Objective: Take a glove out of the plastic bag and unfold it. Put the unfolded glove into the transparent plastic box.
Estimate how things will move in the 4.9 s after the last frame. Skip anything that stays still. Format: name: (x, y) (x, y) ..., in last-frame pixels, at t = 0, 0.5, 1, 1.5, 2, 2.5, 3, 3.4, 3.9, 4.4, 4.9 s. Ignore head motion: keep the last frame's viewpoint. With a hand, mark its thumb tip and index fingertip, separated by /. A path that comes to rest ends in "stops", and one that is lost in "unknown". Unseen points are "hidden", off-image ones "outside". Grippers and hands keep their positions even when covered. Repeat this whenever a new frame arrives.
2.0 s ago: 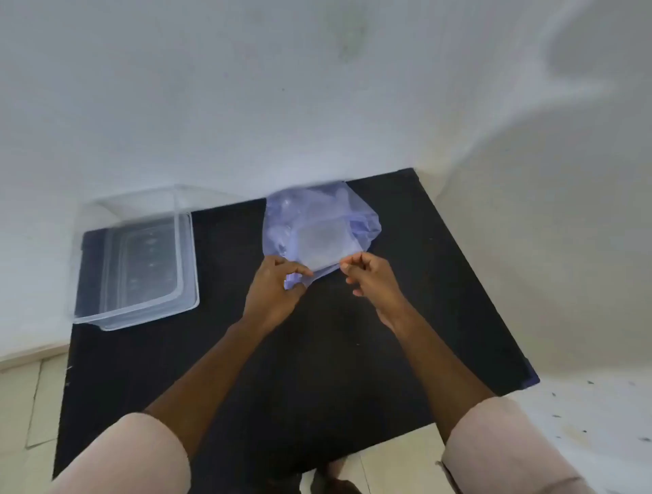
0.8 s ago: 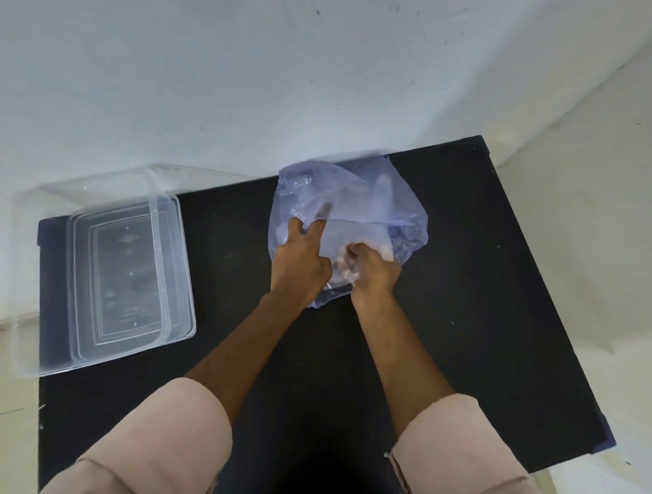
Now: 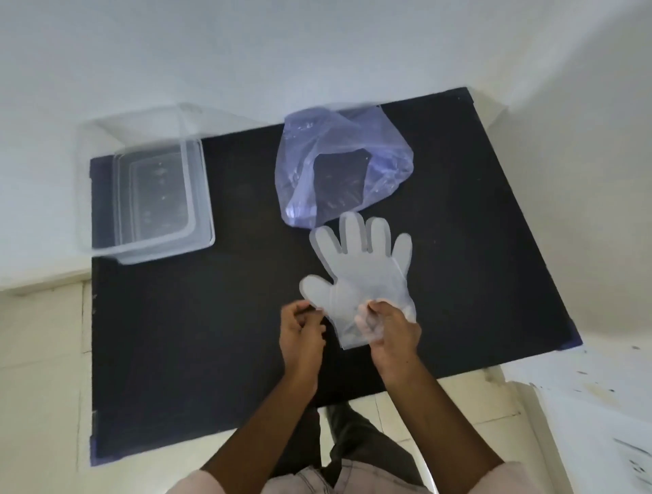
clear disposable plastic glove: (365, 278) (313, 302) (296, 309) (296, 308) (297, 307) (294, 309) (293, 306) (283, 314) (285, 313) (289, 312) (285, 309)
clear disposable plastic glove: (362, 278) (316, 297) (303, 302) (304, 301) (305, 300) (302, 302) (303, 305) (294, 323) stops
left hand: (321, 309)/(314, 303) (280, 340)/(284, 345) (255, 353)/(272, 359) (263, 352)/(273, 355) (268, 358)/(273, 353) (271, 350)/(277, 355) (264, 359)/(269, 363) (258, 364)/(257, 376) (297, 387)/(299, 349) (297, 391)/(301, 346) (297, 392)/(301, 346)
right hand: (366, 305)/(375, 304) (337, 338)/(344, 335) (275, 370)/(288, 348) (277, 355)/(284, 353) (279, 351)/(285, 353) (279, 349)/(283, 350) (281, 342)/(287, 343) (297, 304)/(302, 302) (291, 309)/(295, 309) (299, 363)/(316, 341) (315, 304)/(318, 310)

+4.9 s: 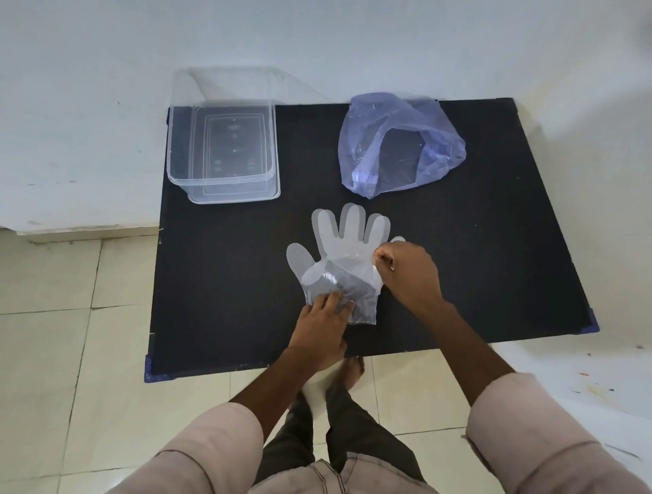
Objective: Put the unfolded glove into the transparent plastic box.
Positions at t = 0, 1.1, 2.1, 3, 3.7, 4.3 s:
clear disposable plastic glove: (351, 255) (367, 197) (361, 150) (314, 139) (323, 141) (289, 116)
left hand: (346, 336)/(353, 296) (361, 177)/(337, 134) (349, 84)/(352, 87) (299, 101)/(301, 104) (295, 57)/(313, 69) (242, 47)/(260, 66)
right hand: (380, 253)/(379, 260) (404, 149)/(409, 168) (422, 158)/(450, 106) (420, 62)/(410, 71) (397, 70)/(388, 74) (333, 56)/(323, 64)

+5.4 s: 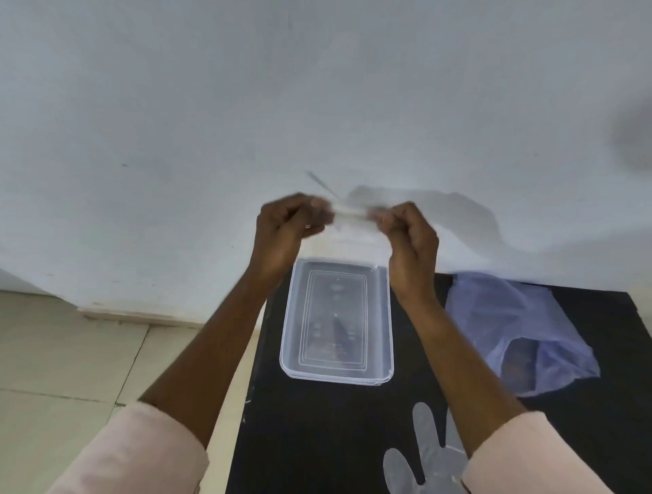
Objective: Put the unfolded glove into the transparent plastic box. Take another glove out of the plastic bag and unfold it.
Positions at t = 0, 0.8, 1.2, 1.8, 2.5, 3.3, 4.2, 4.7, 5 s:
clear disposable plastic glove: (349, 216) (341, 290) (340, 316) (336, 324) (341, 334) stops
clear disposable plastic glove: (440, 469) (440, 469) (440, 469) (440, 469) (440, 469) (439, 479) (452, 479) (453, 475) (457, 479)
left hand: (315, 213)/(328, 216) (331, 326)/(329, 326) (318, 362)/(321, 341) (333, 326)/(340, 309) (460, 419)/(466, 410) outside outside outside outside
right hand: (383, 226)/(380, 235) (350, 320)/(351, 320) (361, 359)/(348, 346) (350, 326)/(344, 312) (486, 414)/(474, 405) outside outside outside outside

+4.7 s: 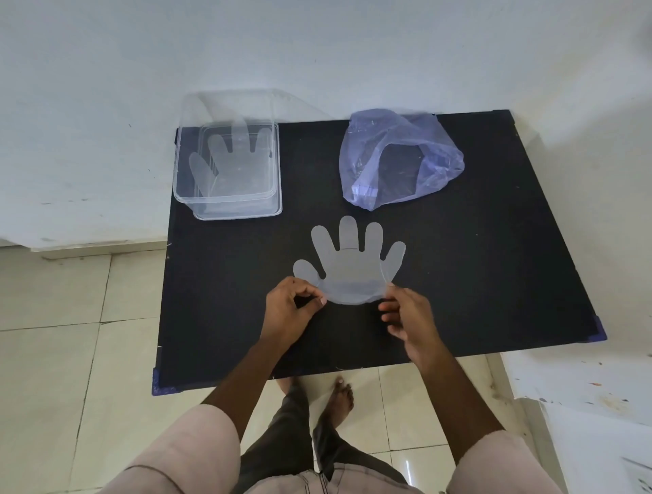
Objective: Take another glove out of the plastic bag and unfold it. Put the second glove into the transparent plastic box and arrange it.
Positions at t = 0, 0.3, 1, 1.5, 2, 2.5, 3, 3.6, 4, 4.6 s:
clear disposable plastic glove: (350, 269) (353, 269) (353, 269) (356, 271) (352, 253) (296, 164) (213, 42) (227, 101) (230, 132) (235, 157)
left hand: (321, 299)/(323, 297) (323, 289)/(323, 288) (318, 280)/(317, 272) (330, 264)/(336, 264) (318, 214)/(329, 220) (230, 105)/(244, 113) outside (190, 115)/(202, 122) (211, 139)/(218, 150) (221, 177)/(220, 181)
right hand: (388, 289)/(381, 298) (386, 318)/(399, 285) (388, 280)/(386, 276) (391, 273)/(387, 274) (398, 225)/(389, 233) (315, 107)/(307, 107) outside (250, 115)/(247, 123) (238, 132)/(238, 138) (235, 158)/(243, 162)

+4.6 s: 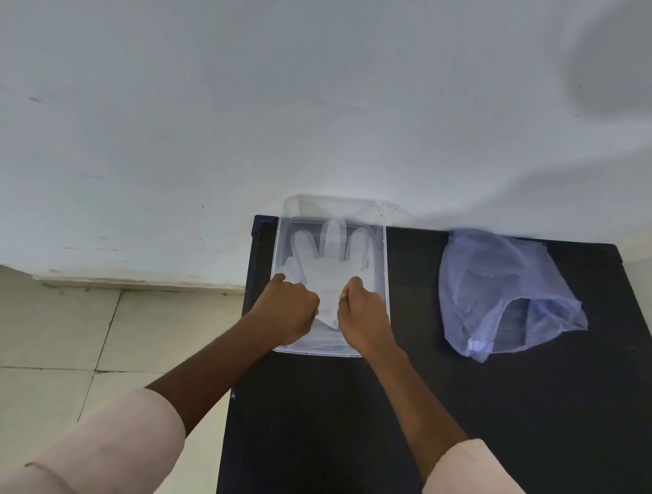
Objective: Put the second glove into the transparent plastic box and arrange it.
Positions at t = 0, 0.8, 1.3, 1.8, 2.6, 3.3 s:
clear disposable plastic glove: (329, 275) (331, 290) (335, 290) (331, 283) (330, 279) (333, 286)
left hand: (317, 309)/(310, 304) (299, 337)/(300, 317) (329, 297)/(329, 272) (326, 282)/(326, 272) (323, 281)/(328, 275) (327, 270)/(327, 260)
right hand: (341, 292)/(345, 292) (359, 344)/(347, 332) (343, 305)/(342, 282) (340, 291)/(356, 261) (335, 282)/(348, 250) (348, 274)/(357, 247)

